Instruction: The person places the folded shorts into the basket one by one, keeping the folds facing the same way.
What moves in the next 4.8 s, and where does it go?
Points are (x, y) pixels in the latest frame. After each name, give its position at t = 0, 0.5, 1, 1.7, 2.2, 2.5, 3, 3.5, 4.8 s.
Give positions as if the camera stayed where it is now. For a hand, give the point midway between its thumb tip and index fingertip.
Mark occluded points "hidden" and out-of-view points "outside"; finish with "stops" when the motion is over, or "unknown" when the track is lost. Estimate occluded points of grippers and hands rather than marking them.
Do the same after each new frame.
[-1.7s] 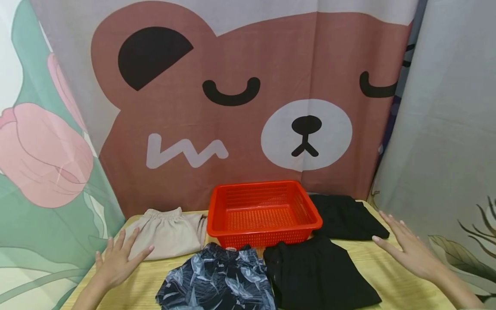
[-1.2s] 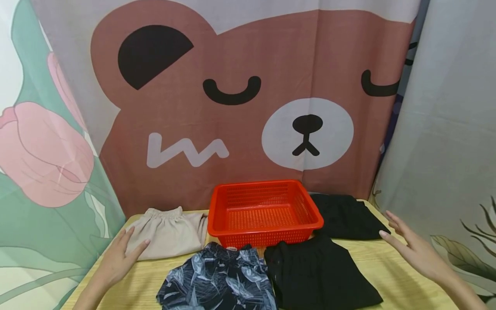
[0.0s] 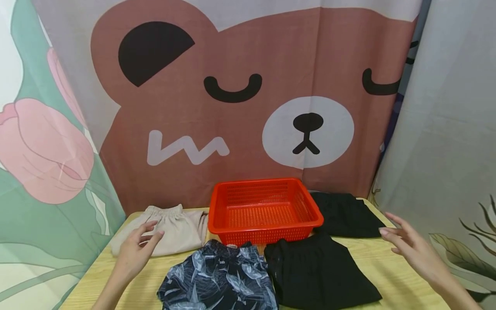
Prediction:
left hand: (162, 226) (179, 228) (193, 235) (221, 248) (238, 253) (247, 255) (266, 260) (277, 262) (288, 262)
right hand: (387, 221) (383, 226) (376, 233) (365, 242) (361, 250) (360, 253) (356, 258) (353, 262) (347, 260)

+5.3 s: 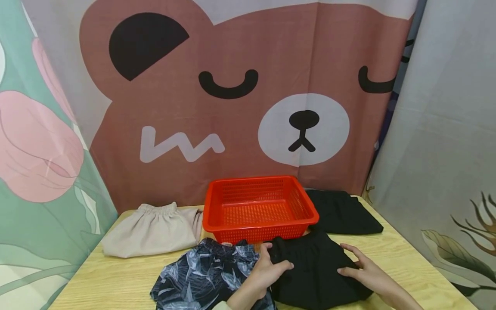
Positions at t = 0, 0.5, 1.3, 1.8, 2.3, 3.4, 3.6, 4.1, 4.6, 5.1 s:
folded black shorts: (315, 271) (317, 272) (318, 275) (320, 276) (316, 272) (288, 245) (281, 240) (273, 229) (266, 219) (263, 214)
left hand: (284, 254) (290, 255) (292, 258) (290, 260) (283, 254) (251, 227) (246, 224) (238, 217) (234, 209) (233, 205)
right hand: (341, 256) (343, 259) (342, 265) (345, 265) (345, 261) (319, 232) (313, 228) (304, 218) (296, 209) (291, 204)

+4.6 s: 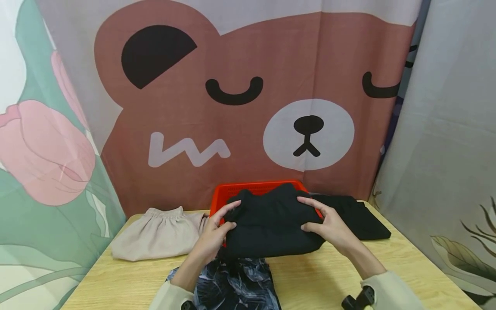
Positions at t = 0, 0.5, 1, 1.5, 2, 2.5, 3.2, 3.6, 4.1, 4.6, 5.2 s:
folded black shorts: (271, 223) (268, 218) (267, 214) (266, 209) (265, 207) (264, 205) (264, 206) (262, 209) (262, 212) stops
left hand: (239, 213) (238, 209) (237, 202) (238, 199) (238, 197) (240, 195) (241, 198) (243, 202) (243, 207) (242, 212) (244, 218)
right hand: (301, 213) (296, 208) (294, 203) (293, 200) (291, 197) (291, 196) (288, 198) (287, 202) (284, 208) (282, 212) (283, 215)

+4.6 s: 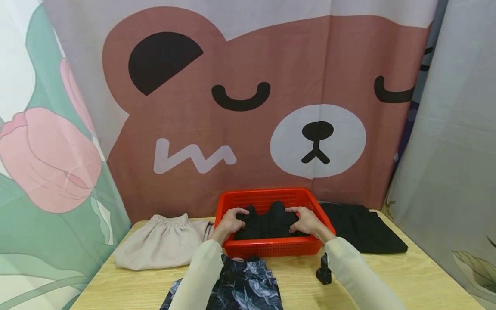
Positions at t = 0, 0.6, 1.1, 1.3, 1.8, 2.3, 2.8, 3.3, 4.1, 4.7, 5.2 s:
left hand: (248, 221) (250, 227) (249, 228) (251, 227) (251, 223) (250, 218) (249, 214) (246, 210) (232, 212) (215, 225) (199, 238)
right hand: (290, 221) (291, 224) (291, 226) (293, 223) (294, 218) (294, 212) (292, 207) (291, 204) (298, 202) (305, 213) (306, 224)

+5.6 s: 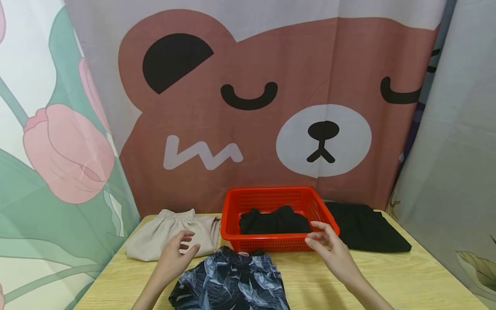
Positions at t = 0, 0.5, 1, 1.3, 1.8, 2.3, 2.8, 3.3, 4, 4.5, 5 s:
left hand: (199, 241) (195, 254) (195, 262) (195, 266) (195, 270) (197, 270) (201, 271) (210, 271) (212, 277) stops
right hand: (309, 231) (301, 247) (297, 260) (294, 267) (291, 272) (286, 276) (283, 273) (277, 275) (270, 278) (268, 282) (268, 283)

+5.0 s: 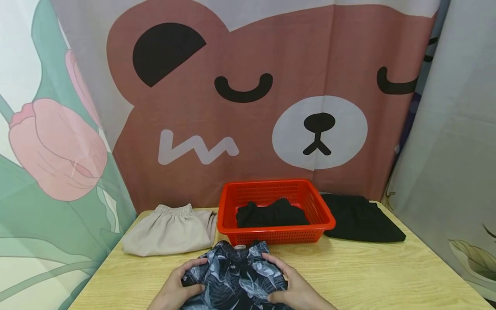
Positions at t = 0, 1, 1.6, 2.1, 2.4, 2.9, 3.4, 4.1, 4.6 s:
folded blue patterned shorts: (235, 281) (236, 279) (243, 274) (250, 269) (254, 262) (258, 252) (261, 243) (266, 227) (268, 219)
left hand: (208, 275) (204, 273) (208, 263) (214, 256) (216, 251) (220, 239) (224, 231) (231, 217) (236, 209)
right hand: (265, 275) (272, 270) (279, 258) (287, 253) (290, 245) (292, 234) (294, 227) (297, 215) (298, 208)

